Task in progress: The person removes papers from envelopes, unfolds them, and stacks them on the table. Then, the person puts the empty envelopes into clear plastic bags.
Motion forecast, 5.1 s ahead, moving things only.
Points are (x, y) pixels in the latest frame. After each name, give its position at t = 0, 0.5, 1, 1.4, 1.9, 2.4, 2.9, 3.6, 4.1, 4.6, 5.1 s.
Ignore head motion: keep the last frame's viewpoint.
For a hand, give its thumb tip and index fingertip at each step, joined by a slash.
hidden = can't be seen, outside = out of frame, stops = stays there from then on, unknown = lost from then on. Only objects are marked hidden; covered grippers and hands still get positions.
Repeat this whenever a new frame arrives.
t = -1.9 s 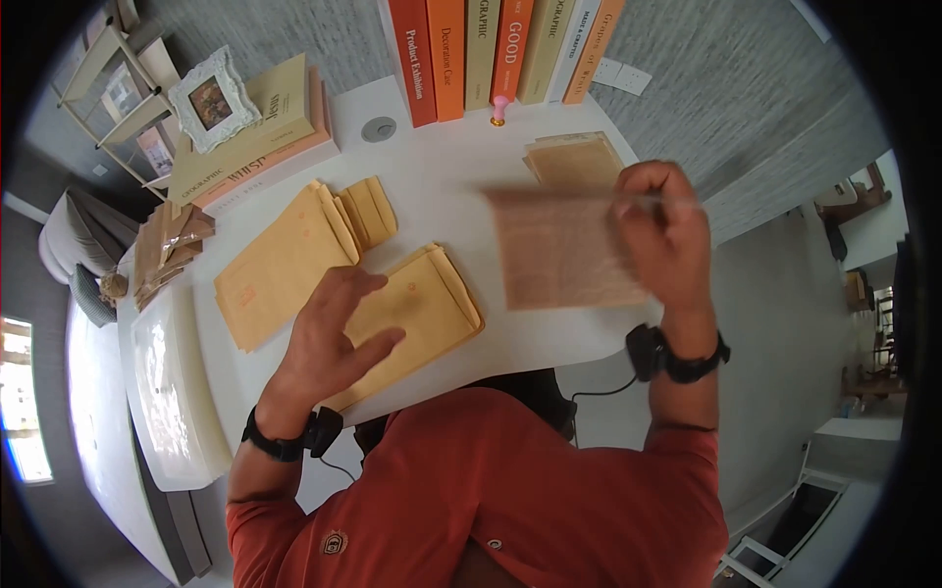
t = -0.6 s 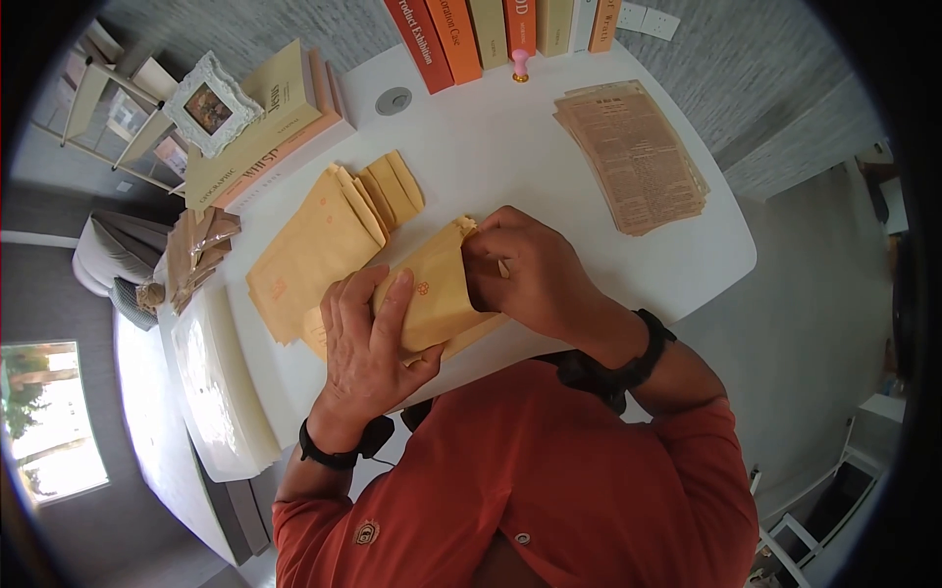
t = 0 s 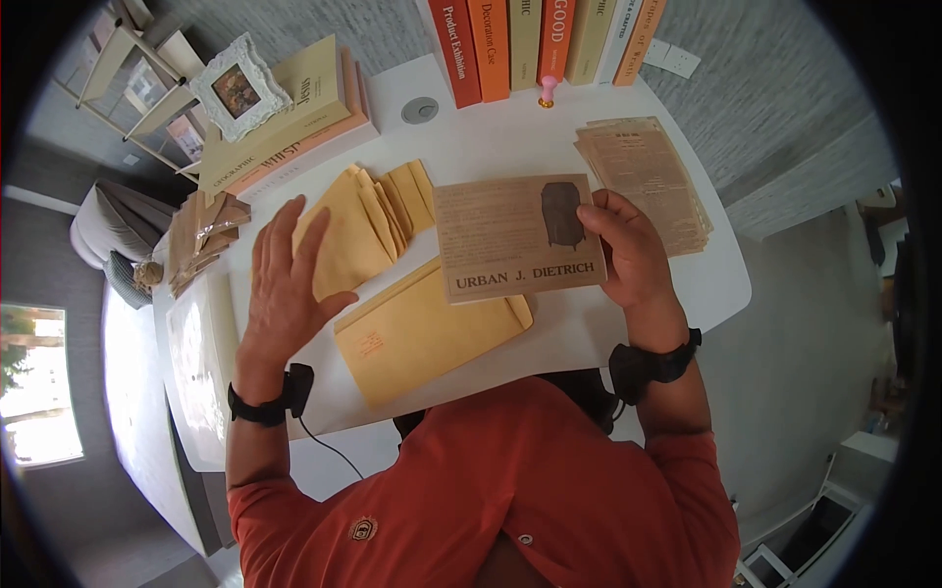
Urban J. Dietrich printed sheets: (520, 237) (499, 278) (495, 292) (513, 288) (464, 283) (502, 279) (675, 184) (644, 191) stops
We Want Your Business printed sheets: hidden hidden hidden hidden hidden hidden hidden hidden hidden (499, 290) (524, 231)
yellow envelope: (427, 331) (427, 331) (427, 331) (427, 331) (427, 331) (427, 331) (427, 331) (445, 312) (445, 310) (446, 316) (351, 276)
left hand: (342, 290)/(332, 214) (416, 327)/(425, 305) (417, 313)/(419, 288) (441, 337)/(443, 322) (374, 265)/(346, 206) (431, 278)/(444, 248) (460, 370)/(444, 281) (452, 361)/(437, 275) (457, 342)/(452, 272) (458, 355)/(452, 280) (369, 328)/(351, 236)
right hand: (583, 206)/(579, 210) (573, 241)/(551, 248) (568, 253)/(561, 240) (567, 250)/(562, 242) (570, 286)/(560, 268) (578, 302)/(571, 279) (715, 157)/(711, 157) (522, 307)/(521, 279) (501, 299)/(503, 279) (514, 284)/(513, 279) (582, 224)/(563, 228)

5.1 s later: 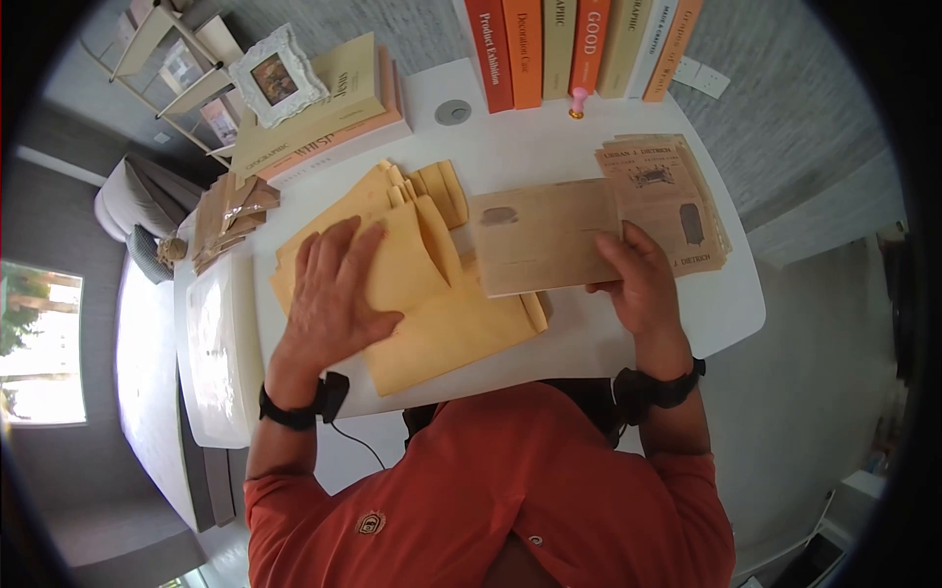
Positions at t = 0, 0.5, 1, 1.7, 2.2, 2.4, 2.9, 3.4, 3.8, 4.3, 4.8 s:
We Want Your Business printed sheets: (546, 237) (533, 268) (536, 293) (537, 297) (529, 312) (511, 285) (488, 284) (684, 202) (665, 207) stops
yellow envelope: (375, 265) (344, 242) stops
yellow envelope: (449, 331) (449, 331) (449, 331) (449, 331) (449, 331) (449, 331) (449, 331) (449, 331) (449, 331) (464, 305) (463, 309)
left hand: (388, 317)/(379, 226) (444, 294)/(475, 257) (463, 327)/(489, 313) (467, 320)/(487, 298) (470, 360)/(464, 327) (441, 296)/(442, 273) (428, 229)/(419, 181) (467, 361)/(456, 270) (474, 360)/(463, 263) (466, 362)/(462, 275) (464, 351)/(474, 276)
right hand: (602, 232)/(584, 236) (589, 237)/(568, 248) (587, 245)/(566, 257) (594, 246)/(566, 261) (608, 260)/(588, 269) (596, 273)/(585, 280) (603, 278)/(621, 230) (722, 185)/(720, 170) (702, 193)/(710, 167) (534, 311)/(533, 293) (528, 300)/(530, 288)

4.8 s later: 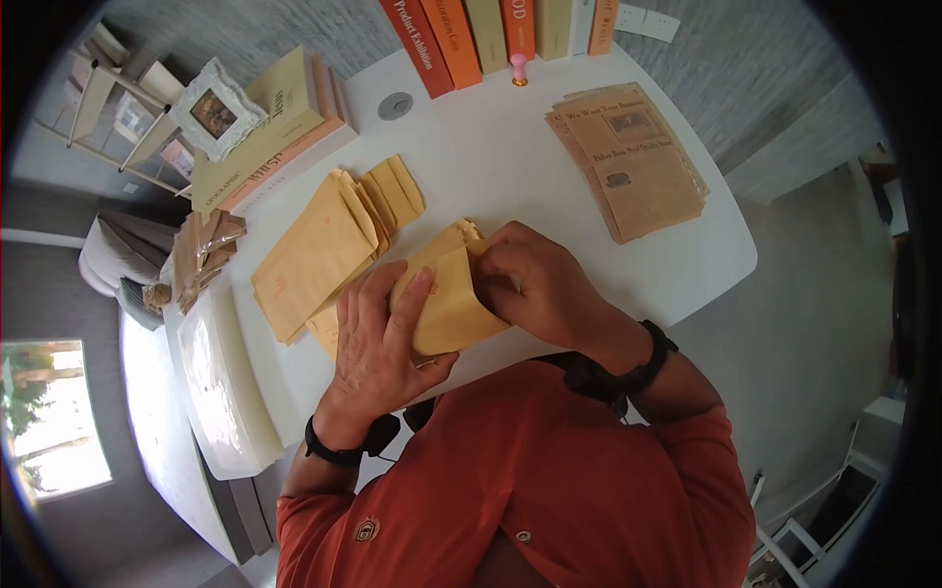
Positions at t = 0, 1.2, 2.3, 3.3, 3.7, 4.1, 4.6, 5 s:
J. R. Dietrich's Sons printed sheets: hidden (486, 272) (455, 278) (640, 151) (624, 153) stops
John Huff printed sheets: hidden hidden hidden hidden hidden hidden (514, 207) (479, 269)
yellow envelope: (419, 304) (308, 257) (308, 257) (308, 257) (308, 257) (308, 257) hidden hidden
yellow envelope: hidden (388, 336) (388, 336) (388, 336) (416, 306) (423, 309) (324, 252) (293, 267)
left hand: (437, 345)/(423, 268) (396, 335)/(381, 317) (370, 297)/(358, 267) (460, 353)/(437, 264) (445, 359)/(420, 264) (449, 345)/(435, 277) (349, 304)/(325, 211) (409, 322)/(425, 300)
right hand: (490, 282)/(490, 269) (545, 223)/(535, 223) (545, 256)/(537, 239) (665, 131)/(660, 118) (536, 290)/(533, 261) (483, 307)/(481, 285) (585, 194)/(582, 201) (551, 225)/(540, 228)

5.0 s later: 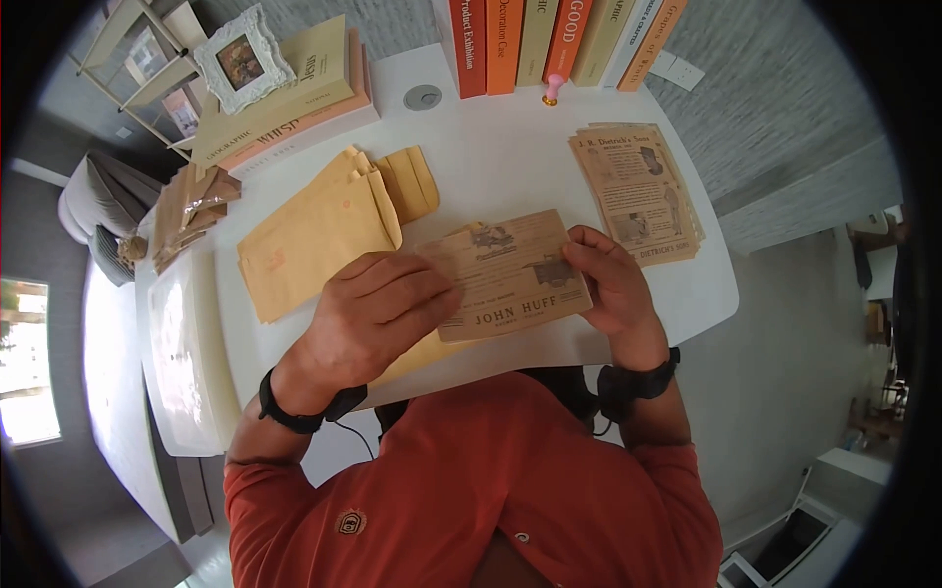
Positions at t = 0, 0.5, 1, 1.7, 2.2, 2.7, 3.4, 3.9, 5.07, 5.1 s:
John Huff printed sheets: (508, 275) (489, 293) (503, 288) (522, 288) (656, 195) (636, 197) stops
pale music sheets: hidden hidden hidden hidden hidden hidden (503, 273) (509, 276) (478, 304) (475, 302)
yellow envelope: (427, 345) (427, 345) (427, 345) (427, 345) (427, 345) (438, 311) (389, 304) (310, 241) stops
left hand: (427, 317)/(450, 297) (423, 302)/(419, 275) (435, 332)/(443, 308) (435, 266)/(427, 219) (451, 361)/(436, 268) (444, 372)/(438, 273) (387, 348)/(384, 250) (417, 313)/(436, 276) (407, 326)/(404, 308) (404, 324)/(400, 306)
right hand: (571, 245)/(559, 245) (570, 252)/(563, 241) (564, 264)/(561, 242) (603, 284)/(604, 251) (687, 161)/(685, 156) (590, 272)/(591, 248) (556, 261)/(549, 253) (566, 247)/(553, 246) (559, 272)/(553, 270) (560, 275)/(555, 272)

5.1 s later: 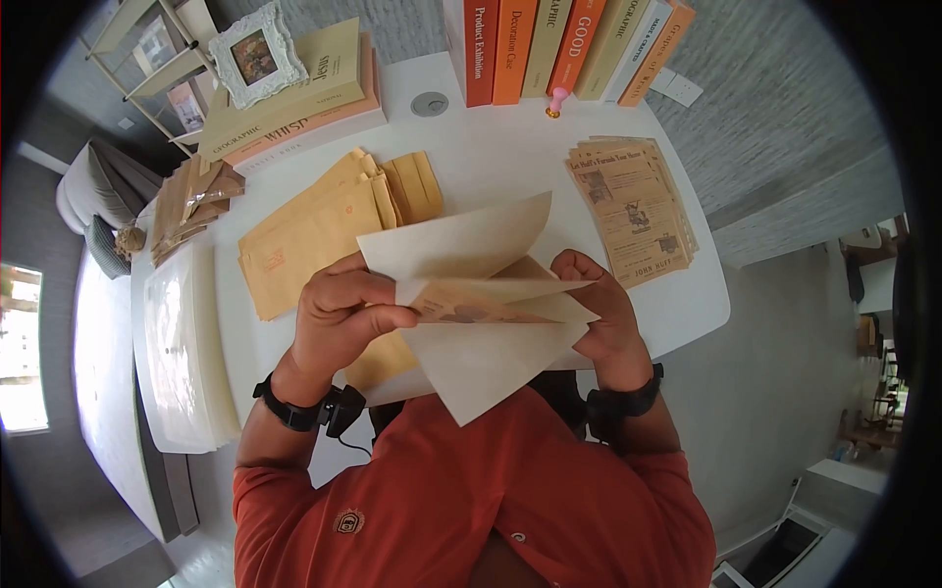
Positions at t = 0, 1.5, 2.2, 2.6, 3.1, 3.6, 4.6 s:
pale music sheets: (480, 303) (677, 225) (626, 208) stops
illustrated music sheets: hidden hidden hidden hidden (537, 258) (501, 297) (476, 318)
yellow envelope: (387, 357) (387, 357) (446, 315) (439, 320) (363, 263) (318, 241) (318, 241)
left hand: (411, 321)/(408, 303) (420, 356)/(418, 286) (425, 375)/(423, 284) (422, 371)/(416, 297) (342, 322)/(327, 233) (435, 343)/(436, 324) (419, 337)/(410, 318)
right hand: (561, 279)/(556, 276) (714, 222)/(705, 206) (580, 280)/(584, 257) (519, 316)/(511, 293) (605, 252)/(599, 250) (555, 272)/(549, 272) (551, 280)/(542, 277)

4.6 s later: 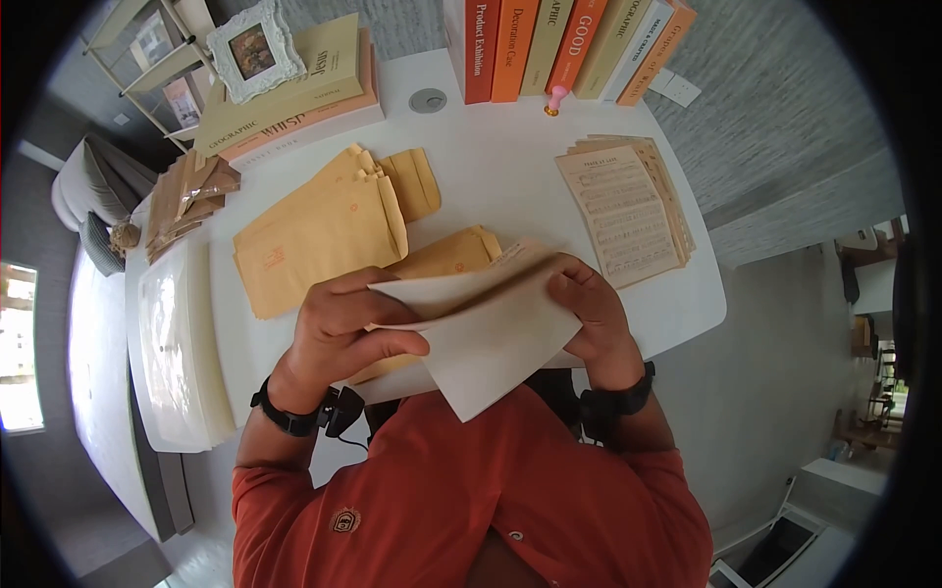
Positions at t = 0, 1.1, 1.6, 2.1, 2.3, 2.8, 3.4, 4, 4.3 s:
illustrated music sheets: (474, 316) (634, 209) (620, 210) stops
tan music sheets: hidden hidden hidden hidden (510, 278) (493, 298) (470, 295) (472, 316) (454, 289)
yellow envelope: (316, 237) (300, 220) (307, 218) (307, 218) (307, 218) hidden hidden hidden hidden
yellow envelope: (427, 269) (427, 269) (441, 299) (448, 313) (400, 297) (307, 228) stops
left hand: (418, 335)/(409, 316) (376, 286)/(361, 257) (431, 352)/(432, 268) (434, 359)/(440, 282) (383, 345)/(378, 255) (407, 340)/(435, 308) (398, 319)/(418, 299) (408, 327)/(402, 308) (371, 277)/(368, 249)
right hand: (550, 278)/(541, 275) (667, 176)/(666, 166) (543, 311)/(543, 292) (509, 310)/(502, 293) (561, 272)/(554, 263) (549, 268)/(543, 268) (544, 278)/(544, 280) (554, 271)/(547, 276) (544, 289)/(541, 278)

